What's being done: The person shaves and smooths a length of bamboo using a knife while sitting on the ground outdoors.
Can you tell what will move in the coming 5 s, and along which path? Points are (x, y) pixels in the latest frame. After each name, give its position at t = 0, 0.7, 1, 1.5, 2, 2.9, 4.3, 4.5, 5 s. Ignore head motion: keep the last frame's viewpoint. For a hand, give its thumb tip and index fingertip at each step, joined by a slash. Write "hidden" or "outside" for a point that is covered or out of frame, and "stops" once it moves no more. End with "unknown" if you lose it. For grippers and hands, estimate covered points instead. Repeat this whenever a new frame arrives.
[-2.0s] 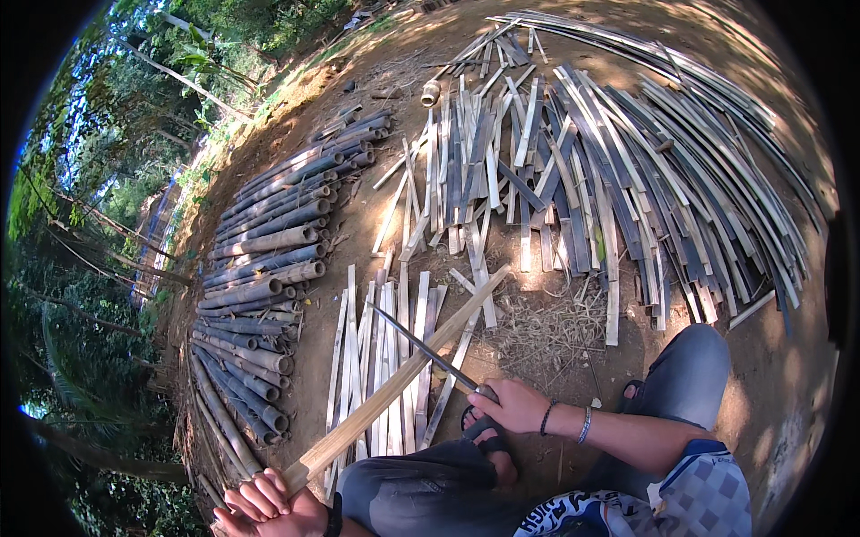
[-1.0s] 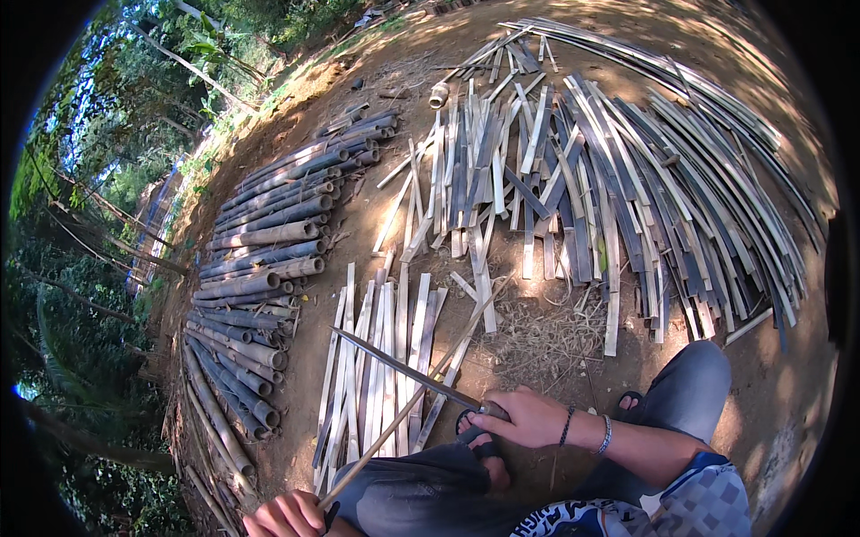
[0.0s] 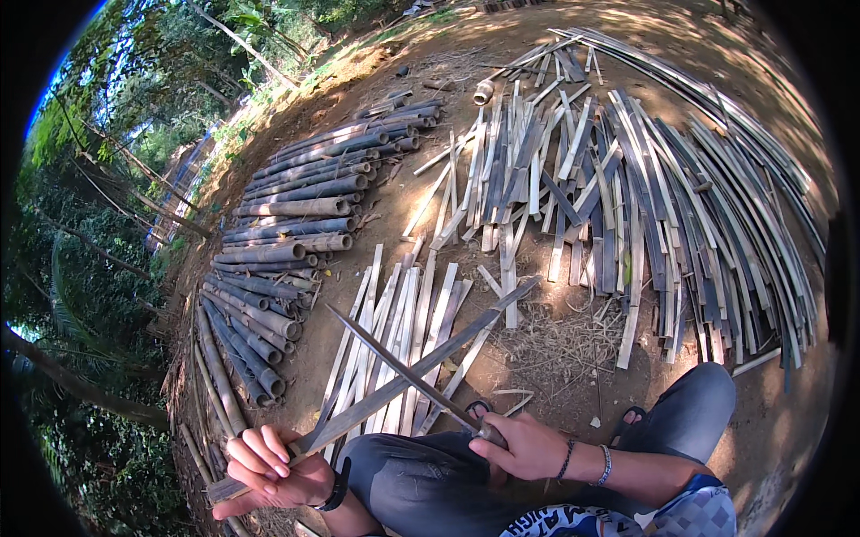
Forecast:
long split bamboo strip: (388, 391) (387, 387) (378, 391) (384, 393) (389, 392) (396, 389) (395, 379) (395, 378) (396, 372)
long-bladed knife: (419, 384) (454, 351) (414, 370) (439, 354) (423, 373) (408, 380) (487, 321) (472, 332) (516, 316)
left hand: (217, 515)/(272, 489) (211, 504)/(271, 481) (212, 504)/(272, 481) (217, 512)/(277, 487) (218, 516)/(278, 489) (221, 520)/(280, 495) (212, 499)/(268, 480) (211, 496)/(269, 477) (207, 487)/(262, 471)
right hand: (476, 437)/(496, 429) (474, 414)/(486, 419) (457, 443)/(469, 436) (471, 426)/(484, 421) (461, 444)/(474, 435) (469, 437)/(482, 431) (502, 373)/(513, 382) (505, 377)/(518, 384) (516, 359)/(527, 372)

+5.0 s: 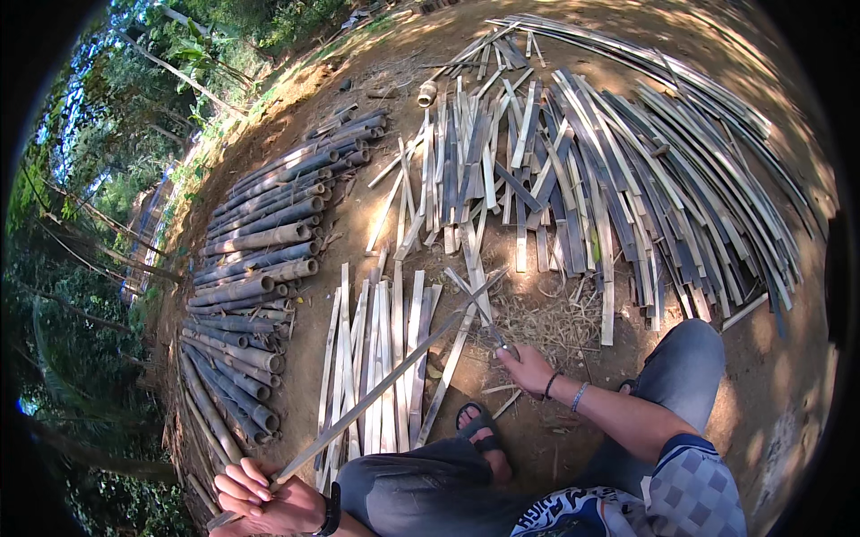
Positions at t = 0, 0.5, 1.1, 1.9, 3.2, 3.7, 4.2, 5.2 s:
long split bamboo strip: (370, 399) (408, 410) (418, 402) (436, 403) (436, 397) (432, 402) (443, 403) (437, 386)
long-bladed knife: (485, 317) (459, 361) (474, 359) (467, 364) (480, 352) (513, 332) (495, 347) (535, 323)
left hand: outside/(262, 517) outside outside outside outside outside outside outside
right hand: (494, 360)/(507, 371) (498, 412)/(507, 411) (498, 408)/(504, 411) (508, 399)/(516, 402) (516, 389)/(529, 395) (529, 369)/(541, 381) (523, 378)/(534, 386) (534, 348)/(545, 366)

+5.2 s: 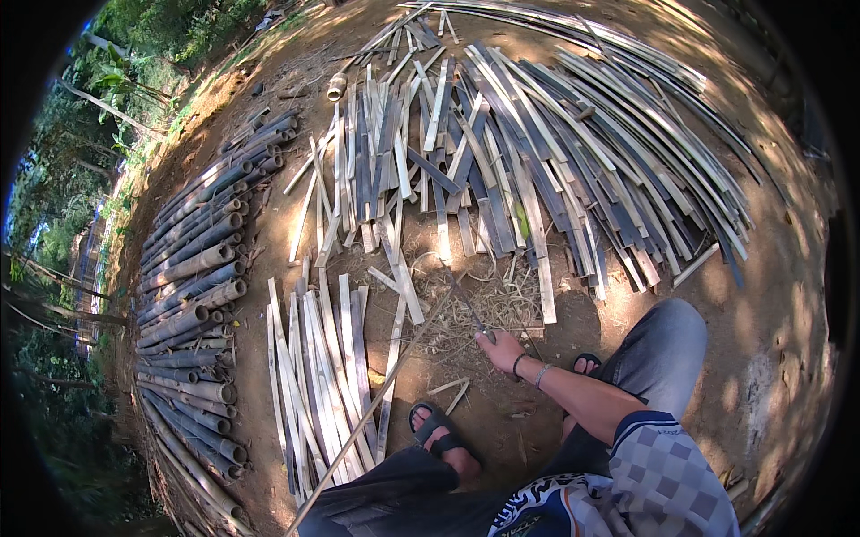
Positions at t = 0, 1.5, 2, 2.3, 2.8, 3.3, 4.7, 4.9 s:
long split bamboo strip: (376, 400) (364, 406) (362, 405) (361, 407) (362, 407) (362, 404) (336, 439) (334, 435)
long-bladed knife: (473, 311) (429, 339) (463, 318) (457, 322) (457, 319) (461, 312) (431, 337) (402, 358)
right hand: (476, 339)/(491, 354) (458, 371)/(473, 373) (468, 353)/(481, 358) (472, 354)/(483, 359) (470, 350)/(484, 355) (478, 341)/(493, 351) (452, 376)/(466, 382) (443, 390)/(457, 391)

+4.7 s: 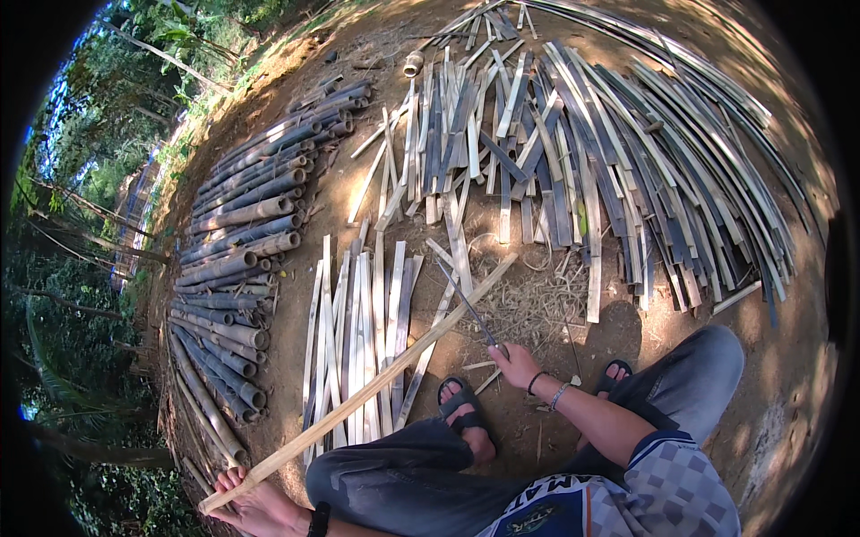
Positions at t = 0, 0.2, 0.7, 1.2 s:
long split bamboo strip: (365, 393) (364, 389) (376, 376) (386, 365)
long-bladed knife: (474, 313) (444, 329) (457, 315) (508, 287)
left hand: (205, 506)/(222, 490) (201, 502)/(218, 486) (197, 506)/(223, 498) (197, 505)/(205, 480)
right hand: (488, 355)/(499, 363) (477, 366)/(489, 370) (491, 346)/(505, 356) (508, 321)/(517, 338)

